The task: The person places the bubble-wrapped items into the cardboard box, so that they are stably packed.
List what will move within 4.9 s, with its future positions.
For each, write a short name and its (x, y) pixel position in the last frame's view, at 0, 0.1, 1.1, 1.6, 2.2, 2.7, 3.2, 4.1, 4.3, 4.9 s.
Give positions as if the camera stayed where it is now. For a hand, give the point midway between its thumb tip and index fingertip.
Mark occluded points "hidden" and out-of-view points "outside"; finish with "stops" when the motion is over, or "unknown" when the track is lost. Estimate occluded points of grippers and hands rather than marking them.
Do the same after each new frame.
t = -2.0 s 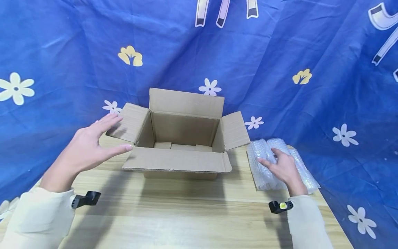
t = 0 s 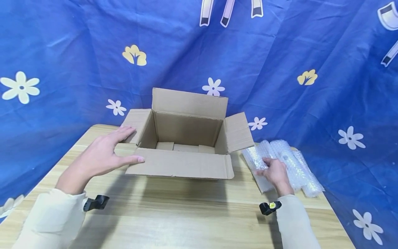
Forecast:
bubble-wrapped item: (257, 167) (257, 167) (258, 166) (268, 157) (280, 142) (284, 129) (277, 118) (234, 105) (227, 104) (203, 111)
right hand: (249, 166) (249, 165) (249, 164) (259, 157) (274, 142) (277, 130) (269, 118) (228, 105) (220, 105) (195, 110)

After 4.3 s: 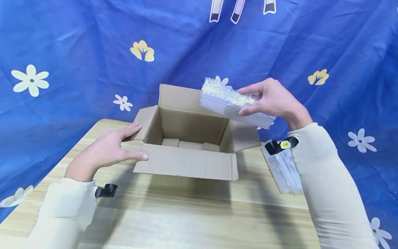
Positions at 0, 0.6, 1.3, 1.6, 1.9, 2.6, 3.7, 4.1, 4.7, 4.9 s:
bubble-wrapped item: (236, 103) (210, 109) (194, 117) (191, 121) (188, 127) (185, 139) (187, 143) stops
right hand: (228, 104) (202, 108) (186, 116) (183, 120) (180, 126) (175, 137) (176, 130) (182, 125) (199, 116) (204, 115)

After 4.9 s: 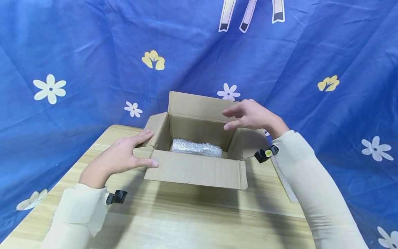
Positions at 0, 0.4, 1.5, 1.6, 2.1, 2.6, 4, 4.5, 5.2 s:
right hand: (214, 121) (229, 119) (273, 129) (276, 130) (289, 140) (292, 151) (298, 173) (300, 175) (302, 173)

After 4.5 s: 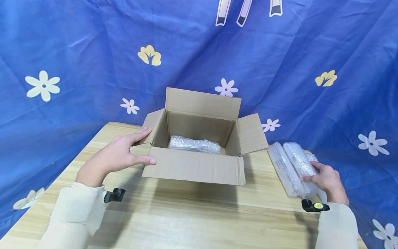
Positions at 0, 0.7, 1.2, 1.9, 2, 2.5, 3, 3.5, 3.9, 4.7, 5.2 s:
bubble-wrapped item: (303, 167) (302, 166) (304, 159) (301, 140) (301, 138) (294, 125) (283, 116) (268, 109) (248, 109) (215, 117) (201, 126)
right hand: (298, 171) (299, 169) (301, 162) (303, 148) (303, 146) (299, 133) (288, 120) (273, 112) (253, 109) (217, 115) (201, 123)

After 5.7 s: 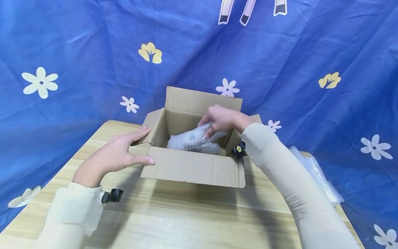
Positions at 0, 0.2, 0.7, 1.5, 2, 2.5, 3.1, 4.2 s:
right hand: (191, 133) (189, 137) (186, 144) (192, 132) (210, 120) (225, 115) (246, 113) (277, 143)

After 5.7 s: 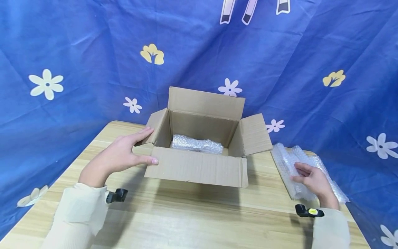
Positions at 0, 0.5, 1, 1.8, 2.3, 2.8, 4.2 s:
bubble-wrapped item: (288, 171) (284, 174) (281, 176) (285, 173) (296, 162) (304, 149) (285, 113)
right hand: (283, 170) (279, 177) (278, 180) (281, 172) (291, 163) (307, 151) (290, 110)

